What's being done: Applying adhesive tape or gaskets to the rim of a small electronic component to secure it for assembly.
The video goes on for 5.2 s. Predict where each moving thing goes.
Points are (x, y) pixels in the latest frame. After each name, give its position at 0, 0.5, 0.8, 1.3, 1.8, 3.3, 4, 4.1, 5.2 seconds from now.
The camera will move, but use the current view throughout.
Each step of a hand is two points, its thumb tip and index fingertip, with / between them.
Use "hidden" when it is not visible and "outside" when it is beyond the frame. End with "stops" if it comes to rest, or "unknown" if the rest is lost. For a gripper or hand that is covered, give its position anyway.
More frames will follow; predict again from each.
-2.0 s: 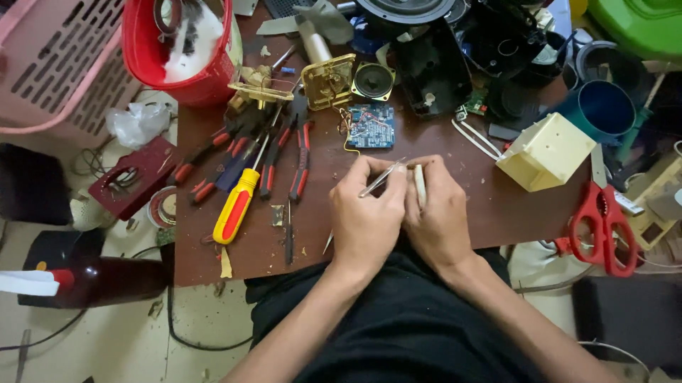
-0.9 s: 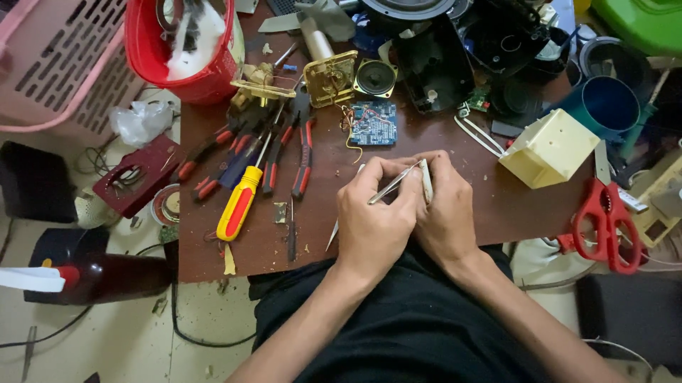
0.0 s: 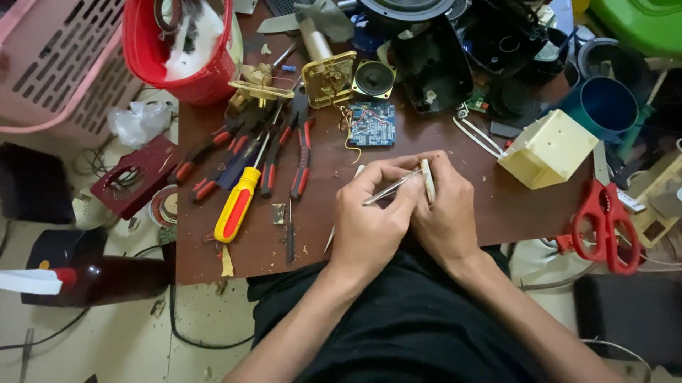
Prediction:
metal tweezers: (390, 188) (385, 193) (391, 190) (398, 204) (395, 206) (393, 202) (367, 186) (381, 194) (392, 202)
left hand: (412, 177)/(412, 180) (414, 183)/(411, 185) (413, 178)/(406, 181) (415, 190)/(405, 193) (414, 191)/(406, 194) (418, 186)/(411, 193) (396, 173)/(398, 184) (405, 179)/(403, 189) (414, 186)/(405, 195)
right hand: (411, 172)/(409, 167) (410, 176)/(404, 161) (415, 173)/(419, 157) (412, 172)/(425, 152) (415, 172)/(430, 154) (413, 172)/(429, 149) (400, 163)/(427, 154) (399, 161)/(429, 154) (399, 170)/(430, 155)

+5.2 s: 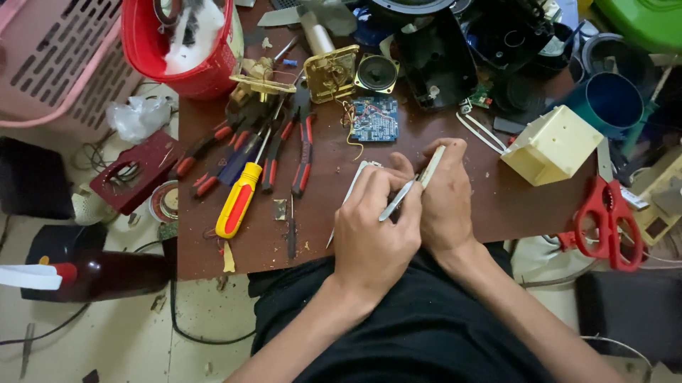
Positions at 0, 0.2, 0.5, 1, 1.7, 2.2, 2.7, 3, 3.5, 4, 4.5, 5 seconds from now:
cream plastic square frame with round hole: (433, 167) (434, 165) (433, 164) (433, 160) (434, 163) (433, 159) (430, 163) (430, 152) (429, 159) stops
metal tweezers: (396, 200) (398, 200) (399, 202) (408, 198) (402, 197) (407, 195) (380, 175) (375, 168) (349, 152) (365, 226) stops
left hand: (419, 184)/(410, 193) (419, 183)/(409, 191) (424, 185)/(413, 192) (423, 181)/(415, 189) (426, 177)/(413, 185) (430, 173)/(418, 180) (406, 163)/(393, 173) (397, 153)/(386, 162) (369, 146)/(353, 131) (328, 147)/(331, 135) (368, 184)/(373, 163) (366, 173)/(379, 161)
right hand: (403, 167)/(434, 152) (408, 164)/(431, 149) (408, 170)/(432, 148) (402, 162)/(432, 149) (422, 161)/(431, 151) (420, 166)/(432, 150) (408, 165)/(434, 140) (407, 171)/(446, 120) (411, 175)/(450, 117) (398, 174)/(445, 122) (399, 179)/(437, 128) (398, 178)/(433, 130)

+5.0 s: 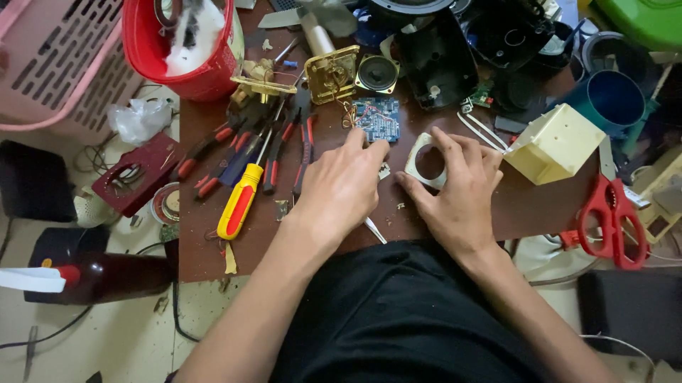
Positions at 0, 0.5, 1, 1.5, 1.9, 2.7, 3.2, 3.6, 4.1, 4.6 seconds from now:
double-edge razor blade: (384, 171) (396, 169) (410, 167) (419, 165) (420, 169) (419, 167) (422, 165) (419, 167) (412, 164) (416, 158)
left hand: (367, 173)/(380, 161) (394, 163)/(394, 146) (405, 171)/(408, 169) (408, 178)/(413, 176) (412, 178)/(408, 183) (410, 179)/(410, 175) (412, 177)/(411, 177) (410, 178)/(410, 177) (408, 168)/(409, 166) (410, 167)/(408, 158)
right hand: (399, 178)/(434, 129) (397, 180)/(434, 131) (412, 178)/(446, 139) (414, 175)/(449, 149) (409, 175)/(447, 149) (415, 174)/(453, 147) (410, 177)/(448, 149) (410, 177)/(448, 151) (407, 180)/(442, 154) (408, 185)/(438, 152)

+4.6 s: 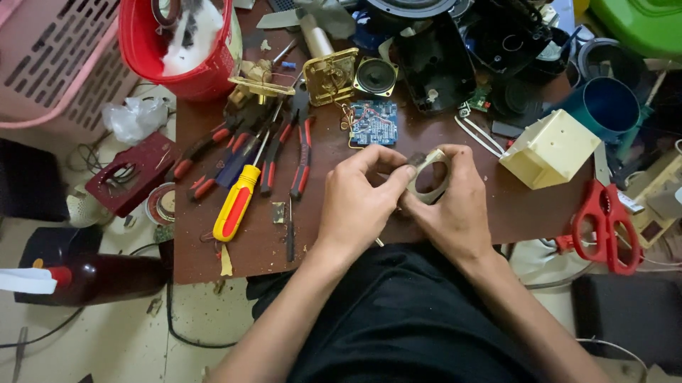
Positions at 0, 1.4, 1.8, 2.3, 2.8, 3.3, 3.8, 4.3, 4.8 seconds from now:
double-edge razor blade: (415, 162) (402, 153) (405, 157) (410, 163) (413, 161) (412, 161) (411, 161) (410, 159) (401, 155)
right hand: (405, 188)/(436, 156) (406, 189)/(426, 142) (404, 182)/(429, 139) (405, 182)/(429, 142) (405, 184)/(430, 147) (405, 182)/(430, 148) (403, 184)/(427, 149) (400, 190)/(422, 147) (400, 198)/(407, 130)

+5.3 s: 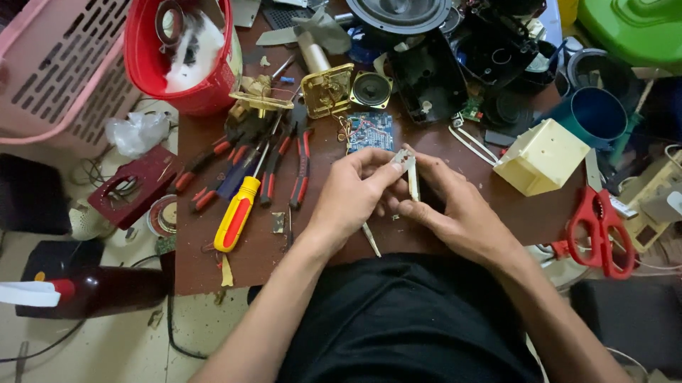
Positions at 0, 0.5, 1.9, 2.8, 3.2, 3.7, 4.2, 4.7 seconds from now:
cream plastic square frame with round hole: (413, 179) (413, 179) (431, 171) stops
double-edge razor blade: (403, 159) (402, 158) (408, 163) hidden hidden hidden (418, 159) (412, 165)
left hand: (401, 163)/(404, 163) (399, 159)/(401, 162) (406, 163)/(406, 162) (404, 172)/(403, 183) (404, 177)/(399, 187) (397, 168)/(397, 172) (411, 167)/(408, 170) (405, 175)/(402, 180)
right hand: (396, 210)/(400, 154) (409, 196)/(403, 158) (412, 181)/(416, 176) (411, 182)/(421, 184) (416, 181)/(419, 184) (414, 180)/(416, 179) (420, 186)/(422, 187) (414, 181)/(414, 183)

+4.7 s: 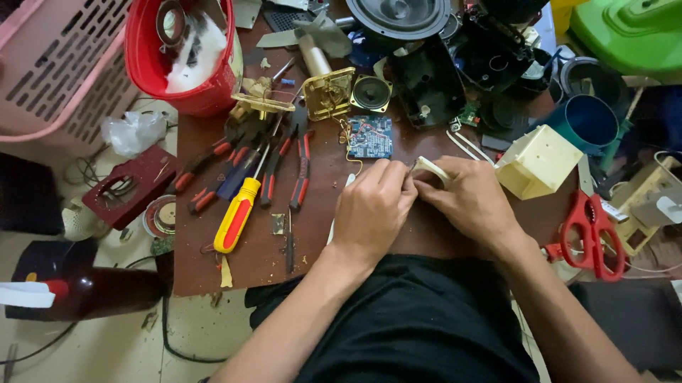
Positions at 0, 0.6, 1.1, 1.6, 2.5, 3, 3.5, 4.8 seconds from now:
cream plastic square frame with round hole: (429, 172) (428, 171) (429, 169) (424, 163) (415, 162) stops
double-edge razor blade: (411, 168) hidden hidden hidden (393, 158) (398, 165) (402, 166) (404, 159)
left hand: (404, 177)/(402, 182) (395, 174)/(394, 177) (399, 170)/(397, 172) (390, 157)/(388, 158) (389, 161)/(393, 158) (390, 163)/(398, 164) (393, 166)/(399, 169) (394, 160)/(400, 158)
right hand: (413, 183)/(413, 186) (411, 181)/(413, 180) (408, 179)/(410, 175) (411, 173)/(434, 124) (403, 175)/(419, 140) (398, 179)/(415, 141) (404, 179)/(414, 144) (409, 174)/(415, 145)

